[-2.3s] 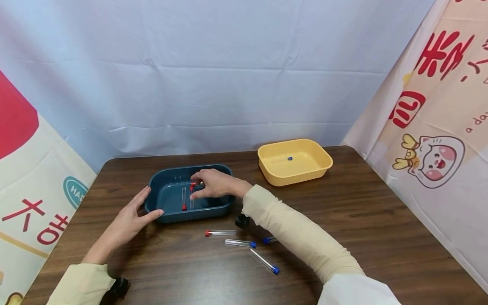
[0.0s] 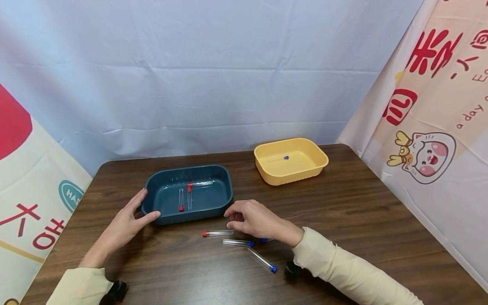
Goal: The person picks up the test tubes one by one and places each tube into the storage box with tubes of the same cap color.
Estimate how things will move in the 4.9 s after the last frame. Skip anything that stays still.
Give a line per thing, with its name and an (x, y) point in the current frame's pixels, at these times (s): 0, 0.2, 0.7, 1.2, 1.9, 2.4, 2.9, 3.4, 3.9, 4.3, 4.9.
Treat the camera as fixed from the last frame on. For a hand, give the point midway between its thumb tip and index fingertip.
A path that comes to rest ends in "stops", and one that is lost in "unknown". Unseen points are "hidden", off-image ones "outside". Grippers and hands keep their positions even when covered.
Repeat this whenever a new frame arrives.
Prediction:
red-capped test tube: (218, 233) (218, 233) (217, 233) (218, 233) (221, 231) (227, 229) (235, 225) (245, 219) (250, 213) (253, 212) (257, 207)
right hand: (232, 221) (232, 224) (230, 228) (228, 230) (233, 230) (239, 229) (248, 226) (258, 220) (264, 217) (266, 215) (269, 214)

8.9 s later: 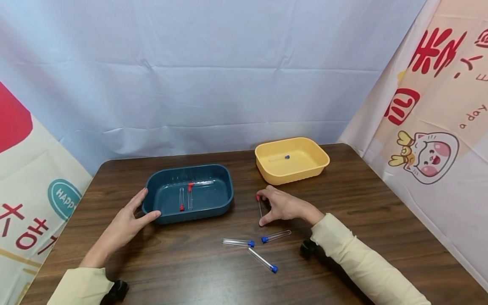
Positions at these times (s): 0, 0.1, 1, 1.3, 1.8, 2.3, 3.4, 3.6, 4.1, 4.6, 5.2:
red-capped test tube: (259, 208) (259, 208) (246, 189) (236, 185) (222, 178) (209, 177) (199, 188) (198, 189) (199, 191) (197, 195) (197, 195)
right hand: (264, 208) (263, 208) (249, 189) (240, 184) (225, 179) (213, 177) (203, 187) (202, 188) (202, 189) (201, 190) (206, 182)

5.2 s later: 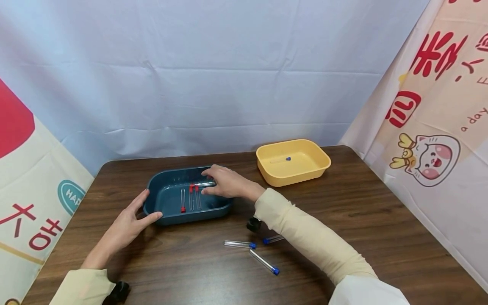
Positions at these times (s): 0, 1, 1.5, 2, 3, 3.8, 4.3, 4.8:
right hand: (208, 183) (234, 178) (249, 175) (267, 170) (306, 159) (325, 153) (331, 154) (330, 154)

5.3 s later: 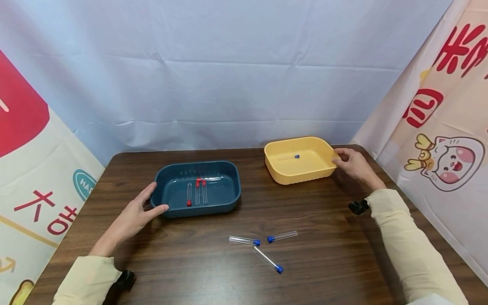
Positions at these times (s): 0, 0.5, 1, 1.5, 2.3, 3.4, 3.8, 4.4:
yellow storage box: (301, 160) (301, 161) (302, 162) (301, 167) (296, 177) (294, 188) stops
right hand: (338, 155) (339, 158) (339, 161) (339, 167) (337, 177) (336, 191) stops

